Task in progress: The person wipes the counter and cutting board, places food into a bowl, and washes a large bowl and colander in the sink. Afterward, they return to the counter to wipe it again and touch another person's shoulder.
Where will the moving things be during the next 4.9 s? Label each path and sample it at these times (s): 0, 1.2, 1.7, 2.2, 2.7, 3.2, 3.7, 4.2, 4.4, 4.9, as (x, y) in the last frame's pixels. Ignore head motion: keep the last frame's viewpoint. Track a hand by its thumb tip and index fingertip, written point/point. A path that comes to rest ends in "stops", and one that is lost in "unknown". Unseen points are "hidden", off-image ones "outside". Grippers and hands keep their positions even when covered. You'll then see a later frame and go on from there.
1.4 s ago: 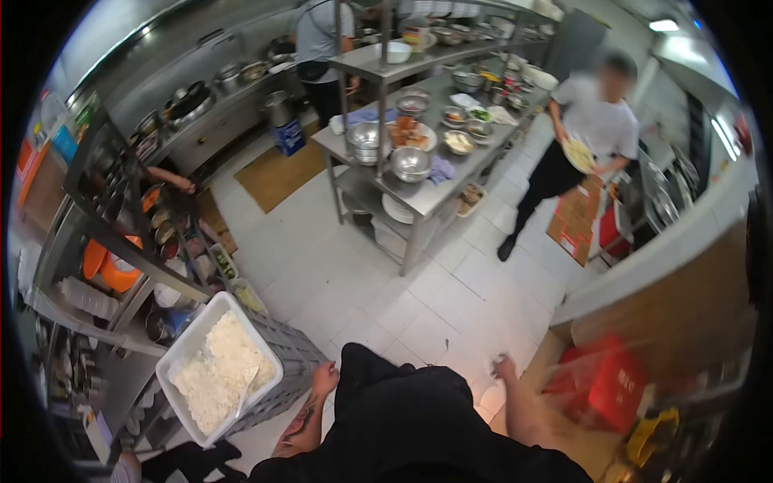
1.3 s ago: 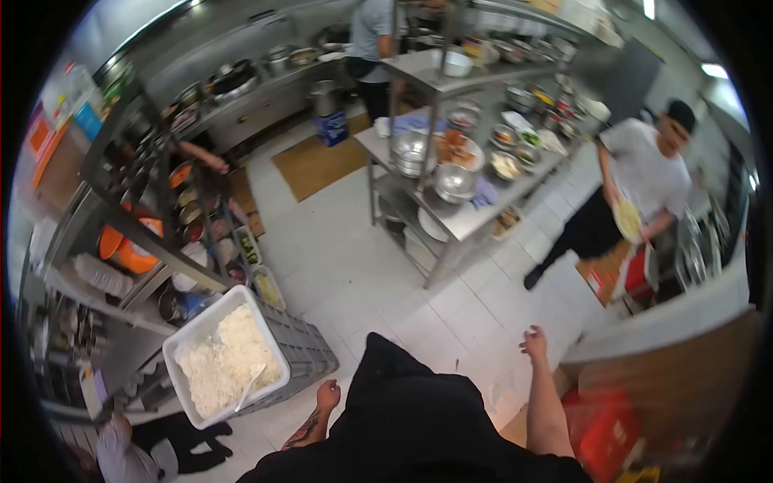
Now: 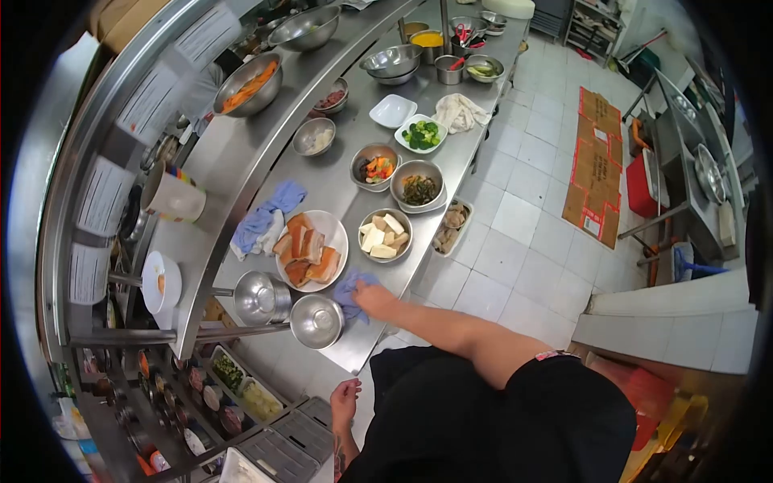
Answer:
steel bowl of dark greens on a white dish: (418, 186) (418, 186) (418, 186) (418, 186) (418, 186) (418, 186) (418, 186) (401, 192) (381, 192) (381, 192)
left hand: (353, 381)/(357, 378) (454, 231)/(447, 226) (450, 204)/(451, 205) (421, 227)/(414, 224) (370, 158)/(365, 154) (351, 171)/(345, 174) (456, 188)/(455, 196) (421, 197)/(423, 195) (413, 190)/(413, 194) (498, 105)/(489, 99)
right hand: (363, 298)/(361, 294) (562, 308)/(558, 308) (599, 210)/(599, 203) (592, 241)/(588, 235) (575, 197)/(568, 193) (578, 177)/(574, 177) (573, 168)/(567, 168) (563, 151)/(558, 152) (562, 165)/(558, 166) (567, 155)/(563, 153)

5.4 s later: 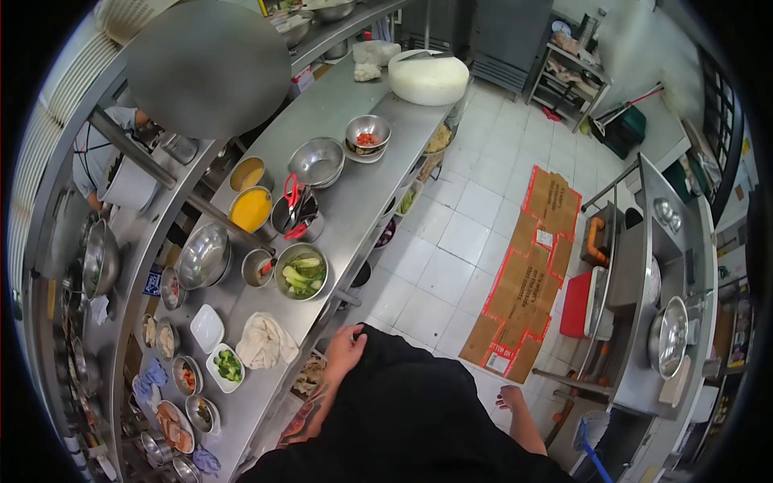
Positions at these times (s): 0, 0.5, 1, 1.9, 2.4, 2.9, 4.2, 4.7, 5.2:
white wiping cloth: (263, 341) (263, 341) (263, 341) (256, 340) (399, 242) (379, 72) (405, 108) (339, 87) (321, 128)
left hand: (362, 332)/(359, 323) (368, 186)/(369, 186) (368, 156)/(370, 156) (274, 329)/(256, 323) (397, 225)/(386, 227) (428, 138)/(405, 136) (386, 154)/(371, 164) (364, 138)/(354, 159) (358, 155)/(353, 158)
right hand: (501, 385)/(498, 386) (514, 303)/(512, 298) (526, 238)/(519, 241) (478, 170)/(473, 172) (443, 144)/(432, 144) (381, 67)/(372, 67) (413, 114)/(406, 102) (331, 86)/(334, 87) (317, 118)/(312, 118)

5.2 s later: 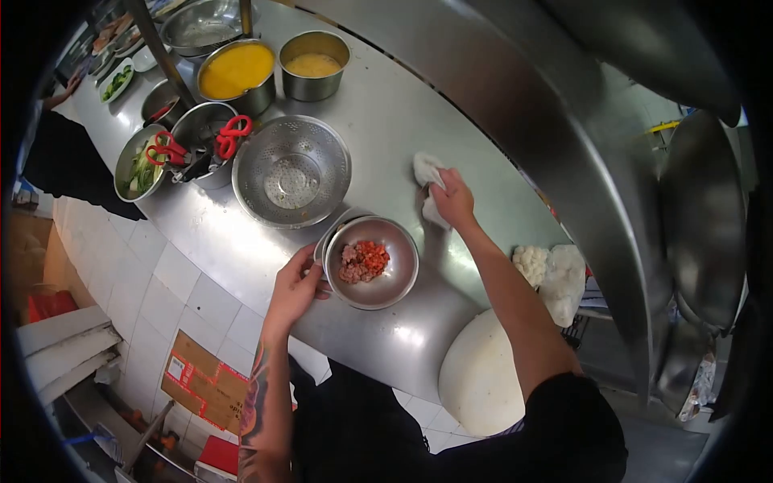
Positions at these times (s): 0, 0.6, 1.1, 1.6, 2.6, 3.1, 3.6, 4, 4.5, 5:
white wiping cloth: (430, 184) (402, 209) (364, 242) (399, 289) (374, 146) (432, 102) (376, 91) (374, 200) (286, 317) (336, 344)
stacked bowls with diced meat and carrots: (370, 261) (336, 297) (252, 388) (208, 438) (221, 357) (209, 351) (211, 342) (204, 365) (198, 442) (303, 367)
left hand: (316, 257)/(323, 245) (292, 297)/(293, 278) (214, 387)/(217, 369) (181, 438)/(180, 421) (193, 364)/(189, 342) (187, 362)/(184, 345) (191, 353)/(185, 333) (183, 374)/(180, 353) (177, 436)/(175, 422) (255, 359)/(258, 336)
right hand: (447, 177)/(449, 168) (424, 206)/(412, 191) (376, 258)/(372, 244) (393, 304)/(393, 288) (383, 166)/(377, 150) (425, 109)/(430, 95) (372, 73)/(358, 63) (370, 183)/(354, 171) (303, 322)/(284, 306) (276, 339)/(274, 317)

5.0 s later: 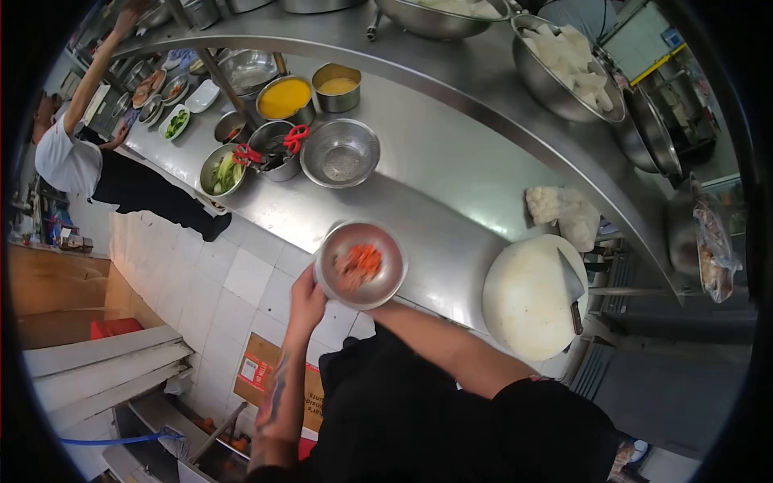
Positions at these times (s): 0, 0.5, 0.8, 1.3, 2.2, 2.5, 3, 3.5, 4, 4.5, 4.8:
white wiping cloth: (388, 268) (425, 283) (437, 259) (381, 177) (247, 211) (415, 242) (317, 232) (449, 322) (448, 263) (532, 266) (555, 397)
stacked bowls with diced meat and carrots: (361, 264) (452, 181) stops
perforated steel colander: (339, 153) (339, 153) (339, 153) (330, 194) (212, 277) (232, 263) (259, 247) (332, 184) (339, 174) stops
black-handled kitchen knife: (571, 290) (571, 290) (571, 290) (571, 290) (571, 290) (571, 290) (571, 290) (571, 290) (569, 287) (575, 352) (590, 434)
left hand: (326, 273)/(328, 259) (423, 192)/(425, 188) (334, 180)/(327, 193) (311, 219)/(317, 217) (211, 306)/(213, 297) (220, 291)/(223, 281) (243, 272)/(247, 259) (310, 208)/(311, 211) (446, 286)/(458, 266) (529, 286)/(536, 276) (549, 392)/(555, 386)
right hand: (342, 277)/(339, 261) (430, 271)/(424, 265) (431, 272)/(442, 244) (366, 192)/(376, 169) (259, 228)/(248, 219) (405, 246)/(407, 225) (328, 250)/(323, 234) (457, 331)/(462, 320) (578, 315)/(590, 304) (581, 381)/(593, 365) (577, 452)/(589, 442)

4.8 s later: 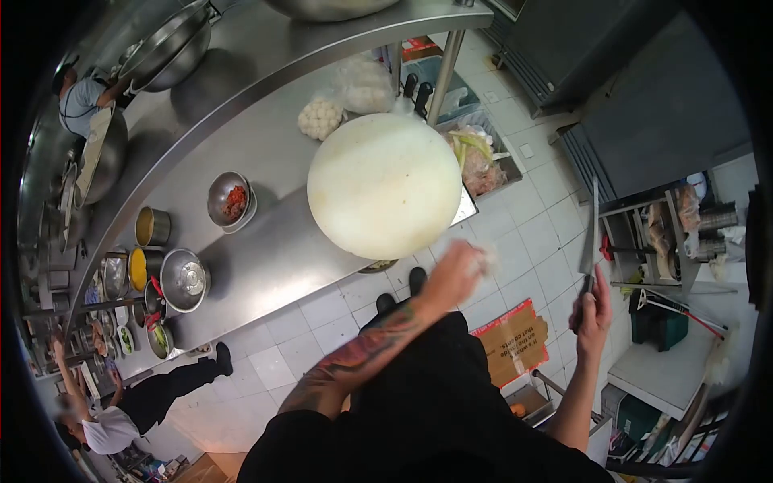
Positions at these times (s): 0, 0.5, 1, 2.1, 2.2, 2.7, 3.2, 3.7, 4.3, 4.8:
white wiping cloth: (483, 258) (315, 238) (331, 184) (396, 136) (333, 123) (527, 186) (589, 198) (588, 243) (282, 259) (275, 262)
black-handled kitchen knife: (592, 248) (576, 260) (602, 243) (581, 270) (579, 274) (562, 214) (584, 245) (569, 266) (480, 205) (397, 136)
left hand: (469, 260)/(468, 249) (334, 226)/(323, 231) (359, 184)/(343, 181) (417, 124)/(405, 120) (359, 113)/(347, 106) (542, 180)/(532, 167) (596, 200)/(592, 191) (591, 247)/(595, 236) (268, 247)/(268, 248) (412, 395)/(403, 395)
right hand: (585, 290)/(593, 263) (586, 279)/(585, 262) (613, 257)/(610, 244) (588, 279)/(588, 271) (588, 282)/(587, 274) (583, 227)/(575, 216) (613, 256)/(602, 244) (590, 281)/(593, 276) (506, 242)/(508, 226) (424, 176)/(413, 157)

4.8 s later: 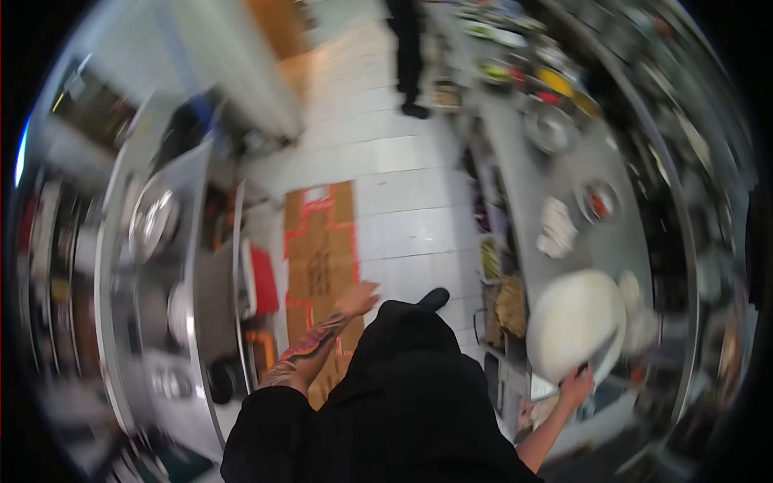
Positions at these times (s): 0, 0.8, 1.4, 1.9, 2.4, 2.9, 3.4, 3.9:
large steel mixing bowl: (155, 222) (155, 222) (155, 222) (155, 222) (155, 222) (152, 215) (143, 291) (142, 284)
left hand: (378, 297)/(378, 287) (275, 405)/(274, 401) (166, 381)/(155, 374) (168, 385)/(161, 384) (124, 297)/(123, 296) (147, 249)/(151, 249) (133, 319)/(134, 315) (137, 295)/(138, 300)
right hand: (576, 366)/(590, 361) (330, 314)/(327, 306) (202, 313)/(203, 311) (137, 305)/(133, 293) (135, 281)/(135, 281) (123, 259)/(128, 260) (157, 254)/(160, 245) (134, 269)/(140, 278)

